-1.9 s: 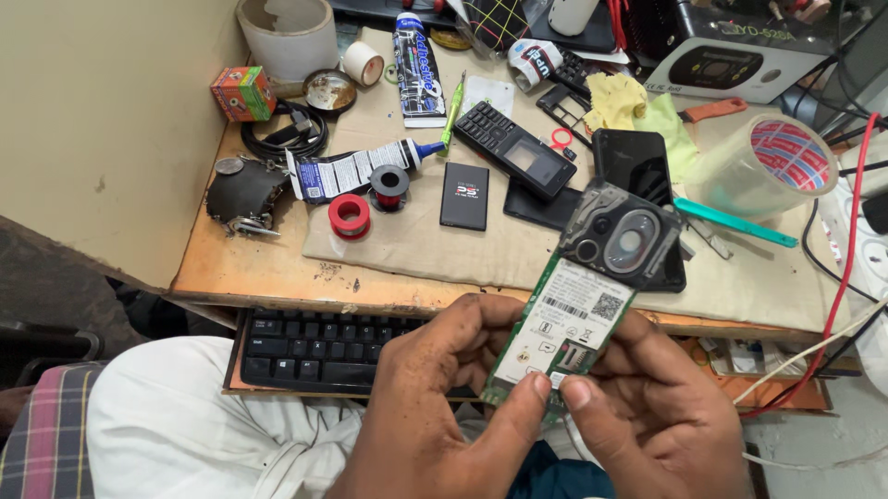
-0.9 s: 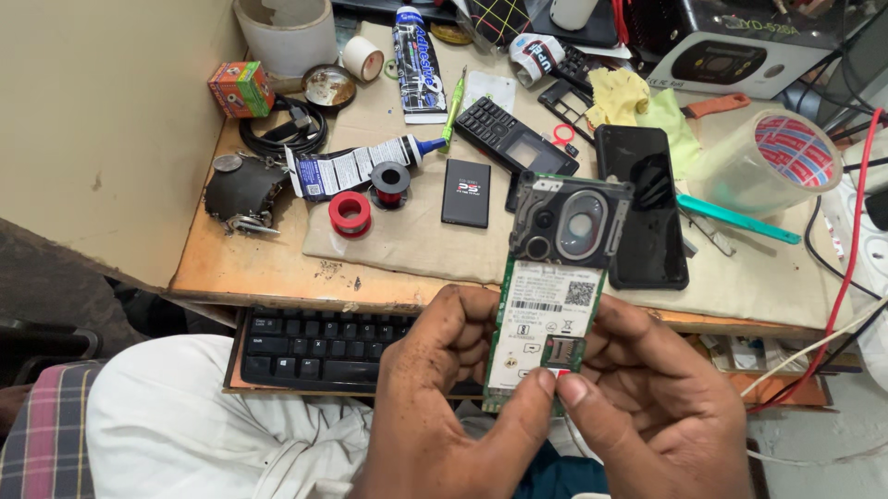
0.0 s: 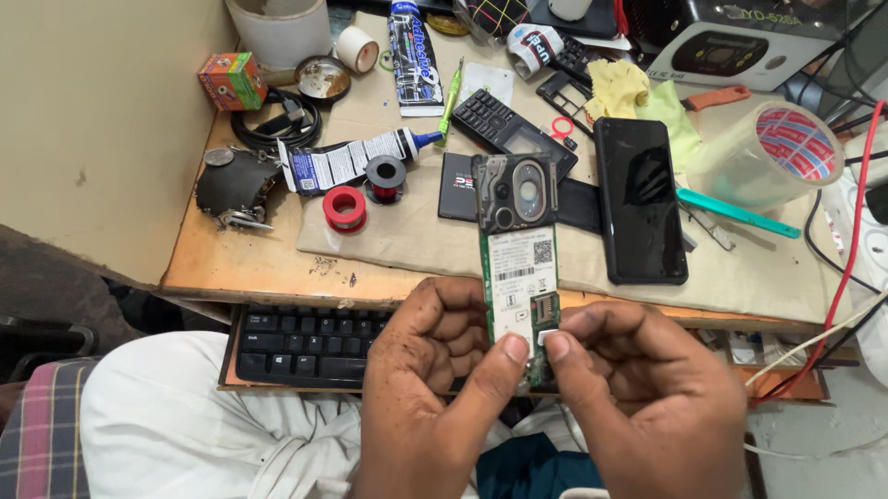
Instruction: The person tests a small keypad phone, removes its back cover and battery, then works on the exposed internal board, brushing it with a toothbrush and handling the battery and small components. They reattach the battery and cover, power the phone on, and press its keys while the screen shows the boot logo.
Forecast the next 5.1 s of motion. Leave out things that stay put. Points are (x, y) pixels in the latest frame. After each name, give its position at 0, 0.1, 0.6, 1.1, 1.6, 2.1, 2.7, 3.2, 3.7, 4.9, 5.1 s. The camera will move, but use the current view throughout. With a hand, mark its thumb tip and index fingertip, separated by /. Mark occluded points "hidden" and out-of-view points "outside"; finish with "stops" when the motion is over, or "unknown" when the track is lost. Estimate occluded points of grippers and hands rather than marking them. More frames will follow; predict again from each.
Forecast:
phone circuit board with speaker: (520, 270) (518, 271) (525, 269) (536, 273) (543, 276) (554, 276) (518, 247) (487, 183) (475, 183) (468, 263) (469, 247)
red and white SIM card: (547, 337) (545, 336) (598, 338) (580, 344) (563, 345) (557, 349) (527, 300) (505, 263) (485, 230) (530, 229) (530, 229)
teal toothbrush: (738, 213) (738, 213) (738, 213) (738, 213) (738, 213) (738, 213) (738, 213) (738, 213) (738, 213) (731, 211) (760, 183)
left hand: (518, 342)/(505, 298) (513, 340)/(503, 297) (510, 335)/(506, 291) (521, 345)/(514, 298) (521, 343)/(514, 305) (528, 349)/(528, 312) (518, 300)/(511, 277) (490, 233)/(476, 217) (474, 227)/(463, 216) (491, 316)/(476, 245) (476, 300)/(465, 249)
right hand: (560, 346)/(568, 325) (564, 345)/(569, 326) (620, 333)/(621, 320) (597, 351)/(597, 329) (581, 354)/(593, 323) (574, 360)/(587, 314) (539, 306)/(535, 287) (501, 231)/(504, 224) (491, 232)/(498, 220) (737, 227)/(729, 200) (803, 209)/(791, 176)

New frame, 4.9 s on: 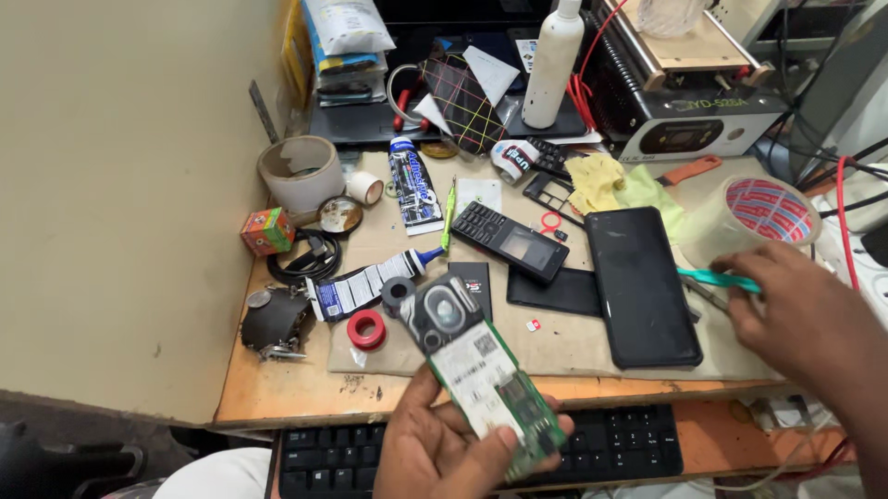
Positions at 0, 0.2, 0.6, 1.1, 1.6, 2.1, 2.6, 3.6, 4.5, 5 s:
phone circuit board with speaker: (477, 374) (478, 355) (478, 359) (488, 376) (489, 380) (492, 385) (508, 390) (518, 405) (498, 396) (443, 374)
teal toothbrush: (724, 280) (742, 254) (668, 349) (617, 398) (622, 408) (635, 418) (619, 436) (709, 286) (683, 283) (683, 283)
left hand: (504, 425)/(483, 354) (490, 407)/(476, 355) (496, 406)/(488, 349) (508, 437)/(500, 374) (511, 440)/(510, 379) (508, 452)/(505, 385) (518, 459)/(514, 391) (529, 486)/(535, 397) (510, 469)/(508, 389) (465, 435)/(458, 375)
right hand: (734, 295)/(720, 269) (788, 275)/(769, 245) (720, 382)/(689, 346) (687, 427)/(635, 386) (684, 444)/(636, 405) (688, 458)/(635, 416) (676, 469)/(632, 425) (718, 308)/(729, 281) (647, 343)/(646, 323) (539, 336)/(538, 326)

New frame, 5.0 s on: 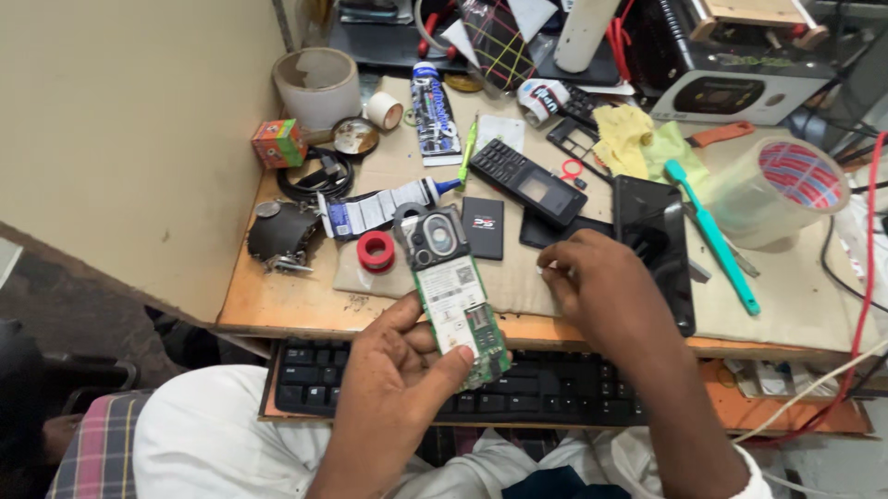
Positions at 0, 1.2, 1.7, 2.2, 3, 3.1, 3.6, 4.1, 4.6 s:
phone circuit board with speaker: (454, 295) (500, 323) (510, 326) (511, 328) (520, 327) (521, 327) (508, 320) (521, 328) (512, 327)
red and white SIM card: hidden (540, 383) (529, 383) (530, 388) (531, 384) (530, 382) (523, 376) (531, 384) (489, 353)
left hand: (470, 353)/(468, 298) (505, 404)/(500, 320) (506, 404)/(506, 323) (510, 407)/(513, 326) (517, 394)/(529, 331) (522, 387)/(532, 329) (519, 381)/(518, 327) (531, 394)/(528, 329) (517, 382)/(518, 335)
right hand: (548, 276)/(548, 267) (566, 402)/(574, 378) (551, 399)/(562, 383) (561, 408)/(567, 391) (541, 397)/(570, 389) (543, 397)/(577, 392) (554, 393)/(555, 350) (546, 405)/(555, 373) (532, 394)/(540, 366)

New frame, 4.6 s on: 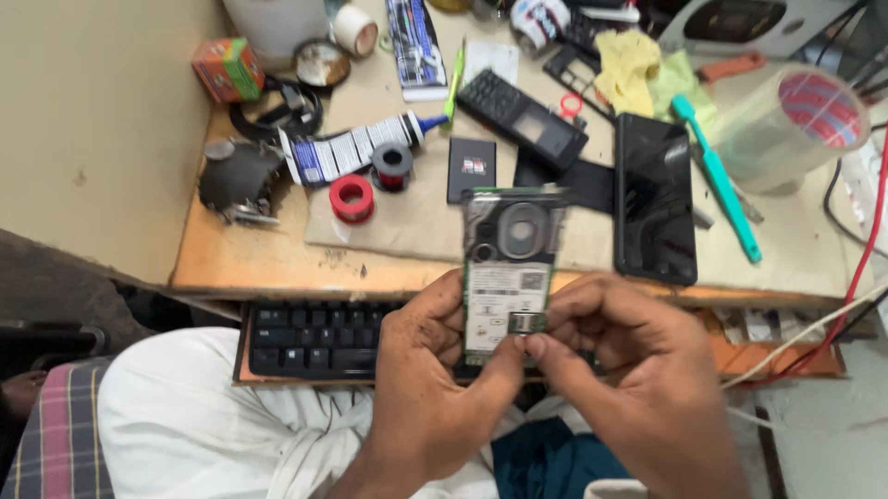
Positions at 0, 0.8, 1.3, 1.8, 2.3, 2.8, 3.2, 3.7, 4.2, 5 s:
phone circuit board with speaker: (511, 281) (396, 222) (411, 217) (458, 208) (467, 217) (478, 225) (488, 238) (494, 241) (492, 242) (485, 234)
red and white SIM card: (488, 312) (427, 271) (442, 266) (481, 256) (498, 265) (509, 266) (512, 276) (516, 285) (517, 286) (510, 284)
black phone battery: (472, 165) (463, 167) (516, 198) (563, 194) (542, 202) (613, 286) (613, 295) (614, 311) (642, 299) (617, 321)
left hand: (517, 341)/(518, 290) (425, 269)/(413, 222) (441, 264)/(432, 222) (482, 256)/(472, 210) (492, 267)/(482, 212) (493, 255)/(501, 227) (497, 268)/(509, 240) (507, 277)/(520, 240) (506, 280)/(516, 244) (500, 275)/(510, 232)
right hand: (533, 353)/(541, 323) (461, 189)/(467, 127) (553, 205)/(535, 190) (584, 193)/(596, 152) (563, 200)/(556, 161) (553, 279)/(538, 269) (544, 293)/(524, 276) (547, 304)/(528, 284) (567, 284)/(551, 260) (544, 307)/(518, 275)

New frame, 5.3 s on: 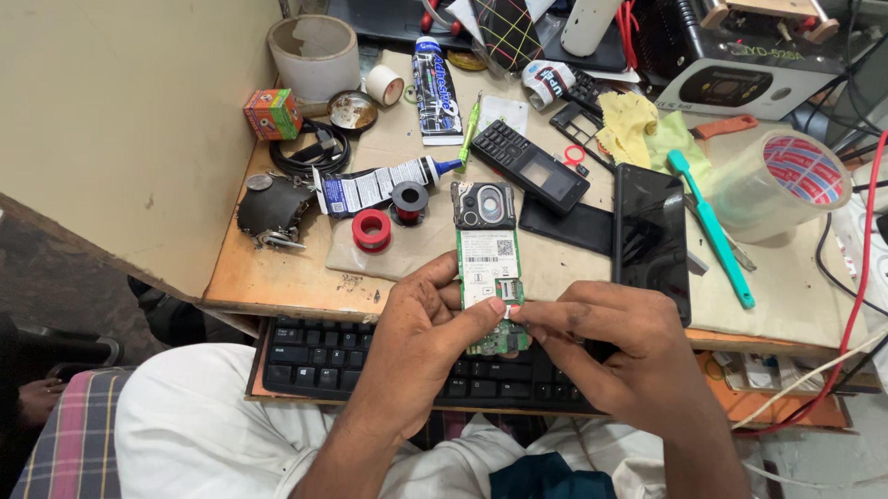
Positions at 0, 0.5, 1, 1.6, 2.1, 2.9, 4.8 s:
phone circuit board with speaker: (488, 266) (485, 266) (487, 268) (484, 266) (483, 265) (476, 262) (524, 299)
black phone battery: (599, 349) (606, 346) (598, 359) (619, 334) (597, 355) (617, 391) hidden
left hand: (501, 305)/(511, 264) (499, 303)/(505, 260) (498, 308)/(509, 265) (495, 306)/(502, 261) (498, 308)/(501, 259) (495, 306)/(492, 259) (517, 297)/(529, 299)
right hand: (541, 337)/(516, 305) (546, 327)/(530, 297) (540, 341)/(515, 306) (560, 315)/(553, 290) (536, 334)/(521, 304) (603, 310)/(572, 315) unknown

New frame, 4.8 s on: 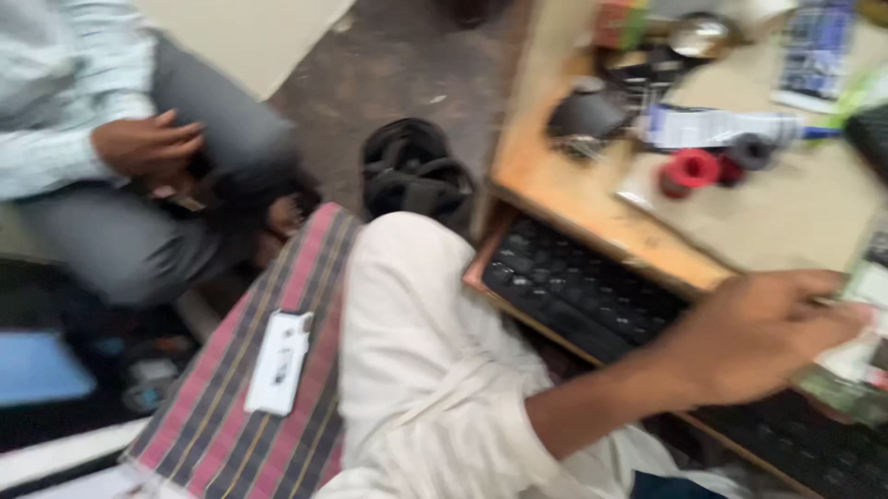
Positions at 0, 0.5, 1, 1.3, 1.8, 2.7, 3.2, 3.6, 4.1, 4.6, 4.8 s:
phone circuit board with speaker: (860, 326) (885, 320) outside outside outside (887, 308) outside outside outside (882, 312) (850, 278)
red and white SIM card: hidden (887, 384) outside hidden hidden (863, 369) (866, 369) hidden hidden hidden hidden
black phone battery: hidden outside outside outside outside outside outside outside outside (867, 321) (838, 291)
left hand: (862, 319)/(855, 329) (877, 305)/outside (887, 294)/outside (879, 292)/outside (865, 287)/outside (823, 260)/outside (837, 264)/outside (838, 264)/outside (874, 284)/outside (879, 308)/outside (860, 280)/(876, 266)

